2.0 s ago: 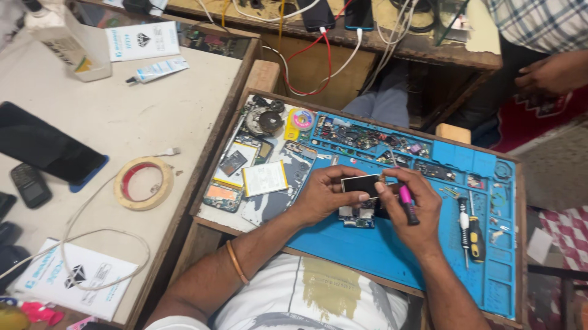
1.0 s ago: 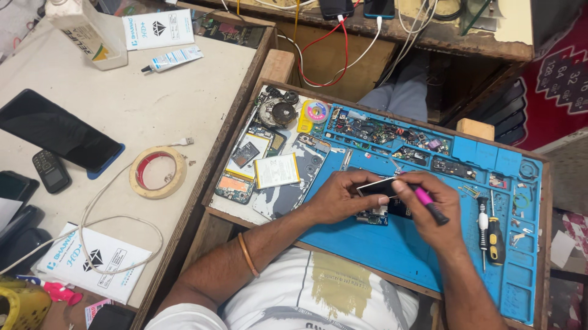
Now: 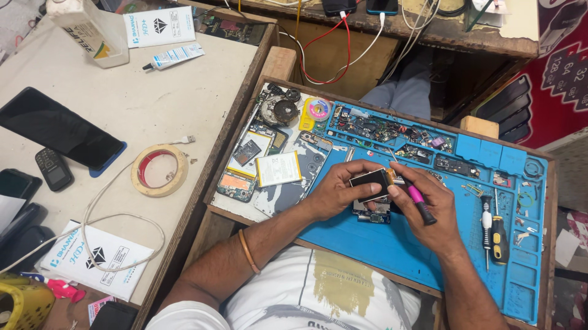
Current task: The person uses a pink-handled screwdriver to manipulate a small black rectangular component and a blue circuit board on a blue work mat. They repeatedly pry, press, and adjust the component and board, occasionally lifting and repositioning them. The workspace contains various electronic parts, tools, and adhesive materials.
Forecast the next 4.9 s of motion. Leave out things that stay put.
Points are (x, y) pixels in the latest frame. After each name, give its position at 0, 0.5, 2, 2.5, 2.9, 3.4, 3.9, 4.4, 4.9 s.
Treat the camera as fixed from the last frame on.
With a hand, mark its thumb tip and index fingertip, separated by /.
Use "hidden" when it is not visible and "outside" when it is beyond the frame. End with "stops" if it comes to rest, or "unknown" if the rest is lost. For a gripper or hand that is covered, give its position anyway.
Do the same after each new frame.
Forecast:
pink-handled screwdriver: (415, 194) (414, 195) (424, 200) (440, 195) (420, 207) (412, 213) (408, 211) (396, 217) (410, 214)
small black rectangular display: (370, 184) (374, 177) (385, 203) stops
blue circuit board: (372, 210) (372, 210) (384, 171) (379, 180) (382, 185) (382, 182) (384, 184) (382, 180) (373, 160)
left hand: (376, 185)/(385, 172) (372, 174)/(374, 169) (387, 205)/(371, 141) (365, 171)/(370, 159) (371, 179)/(374, 166) (374, 183)/(374, 170) (376, 188)/(373, 180) (375, 185)/(372, 177) (357, 162)/(353, 152)
right hand: (390, 191)/(393, 165) (392, 187)/(394, 172) (400, 186)/(399, 185) (420, 180)/(419, 170) (405, 190)/(414, 178) (395, 195)/(400, 187) (394, 191)/(400, 185) (386, 196)/(390, 190) (393, 194)/(397, 188)

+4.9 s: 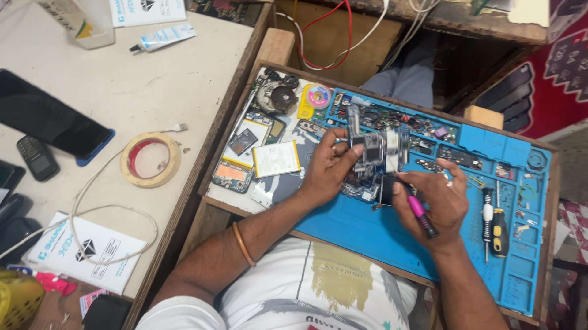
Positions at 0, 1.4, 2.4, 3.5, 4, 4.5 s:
pink-handled screwdriver: (414, 205) (426, 196) (413, 197) (401, 205) (401, 205) (412, 202)
blue circuit board: (377, 149) (366, 140) (363, 137) (373, 150) (377, 154) (378, 156)
left hand: (359, 150)/(356, 140) (346, 139)/(342, 128) (343, 136)/(339, 121) (355, 147)/(354, 130) (358, 150)/(356, 132) (359, 151)/(358, 133)
right hand: (397, 185)/(402, 179) (411, 176)/(416, 169) (402, 178)/(407, 176) (382, 189)/(387, 182) (383, 191)/(387, 184) (393, 184)/(398, 177)

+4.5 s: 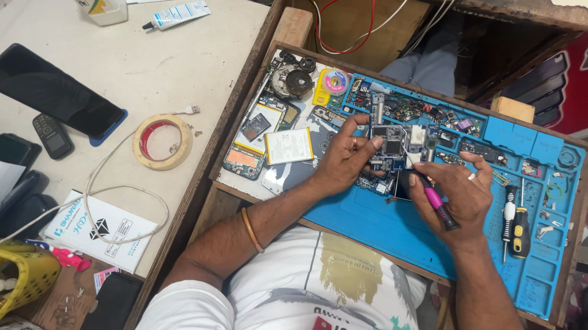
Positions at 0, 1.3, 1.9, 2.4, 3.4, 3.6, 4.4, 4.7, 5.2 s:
pink-handled screwdriver: (432, 196) (410, 201) (410, 200) (412, 201) (427, 196) (424, 198) (431, 197) (426, 200) (443, 196)
left hand: (377, 140)/(377, 121) (379, 143)/(377, 121) (383, 148)/(382, 122) (377, 138)/(379, 117) (374, 137)/(375, 116) (375, 137)/(377, 116) (381, 150)/(382, 124) (383, 155)/(384, 127) (385, 159)/(387, 133)
right hand: (412, 176)/(418, 169) (396, 182)/(400, 176) (396, 181)/(401, 174) (396, 183)/(401, 177) (406, 179)/(412, 172) (406, 180)/(411, 174) (412, 178)/(419, 171) (411, 180)/(417, 173) (419, 177)/(424, 170)

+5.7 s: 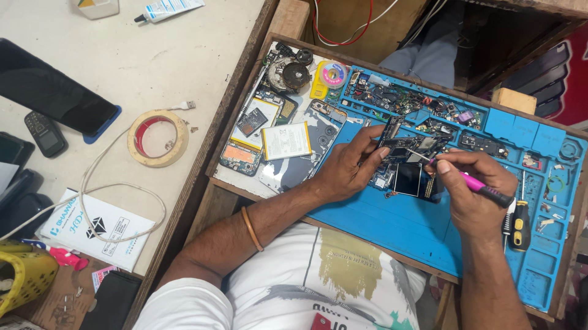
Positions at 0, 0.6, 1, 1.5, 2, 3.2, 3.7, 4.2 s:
pink-handled screwdriver: (470, 182) (473, 181) (470, 181) (481, 179) (458, 185) (420, 193) (430, 191) (431, 193)
blue circuit board: (410, 146) (410, 148) (412, 148) (411, 148) (407, 144) (391, 136) (394, 139) (401, 145)
left hand: (384, 153)/(387, 127) (385, 155)/(386, 127) (386, 157)/(387, 129) (386, 155)/(388, 130) (385, 151)/(387, 122) (372, 133)/(372, 109) (375, 136)/(376, 112) (383, 149)/(384, 117)
right hand: (439, 165)/(440, 160) (441, 164)/(442, 159) (443, 164)/(444, 160) (449, 161)/(448, 162) (432, 162)/(434, 162) (398, 175)/(404, 171) (410, 170)/(417, 167) (411, 172)/(418, 168)

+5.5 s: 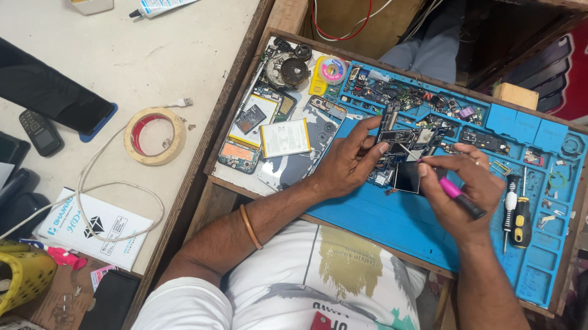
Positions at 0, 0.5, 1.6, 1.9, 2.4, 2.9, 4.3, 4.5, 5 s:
pink-handled screwdriver: (448, 187) (443, 188) (403, 192) (404, 193) (422, 189) (435, 185) (431, 187) (426, 189) (424, 191)
blue circuit board: (404, 142) (403, 143) (398, 139) (391, 131) stops
left hand: (383, 146)/(386, 116) (384, 146)/(385, 114) (378, 141)/(373, 107) (371, 132)/(365, 101) stops
right hand: (425, 165)/(430, 163) (416, 167)/(422, 163) (389, 170)/(395, 167) (388, 172)/(395, 169) (403, 169)/(411, 163) (411, 164)/(419, 162) (410, 166)/(419, 162) (408, 167)/(418, 163) (405, 169)/(413, 167)

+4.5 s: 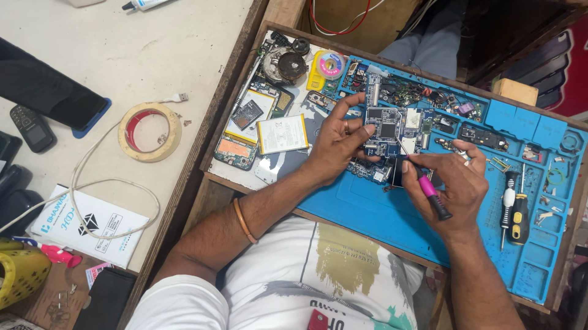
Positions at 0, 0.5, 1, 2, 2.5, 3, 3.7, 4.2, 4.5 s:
pink-handled screwdriver: (425, 185) (423, 187) (420, 188) (403, 188) (403, 187) (417, 186) (446, 178) (459, 177) (461, 177)
blue circuit board: (391, 130) (390, 129) (395, 131) (398, 125) (401, 128) (402, 135) (409, 138) (402, 141) (404, 143)
left hand: (372, 128)/(369, 97) (370, 128)/(367, 97) (374, 129)/(370, 97) (375, 134)/(381, 104) (376, 137)/(380, 104) (377, 141)/(384, 112) (382, 138)/(389, 124) stops
right hand: (408, 163)/(417, 159) (404, 165)/(412, 163) (401, 167)/(408, 165) (389, 165)/(394, 161) (389, 163)/(395, 160) (399, 160)/(408, 160) (424, 158)/(428, 157) (429, 156)/(433, 153) (432, 156)/(436, 155)

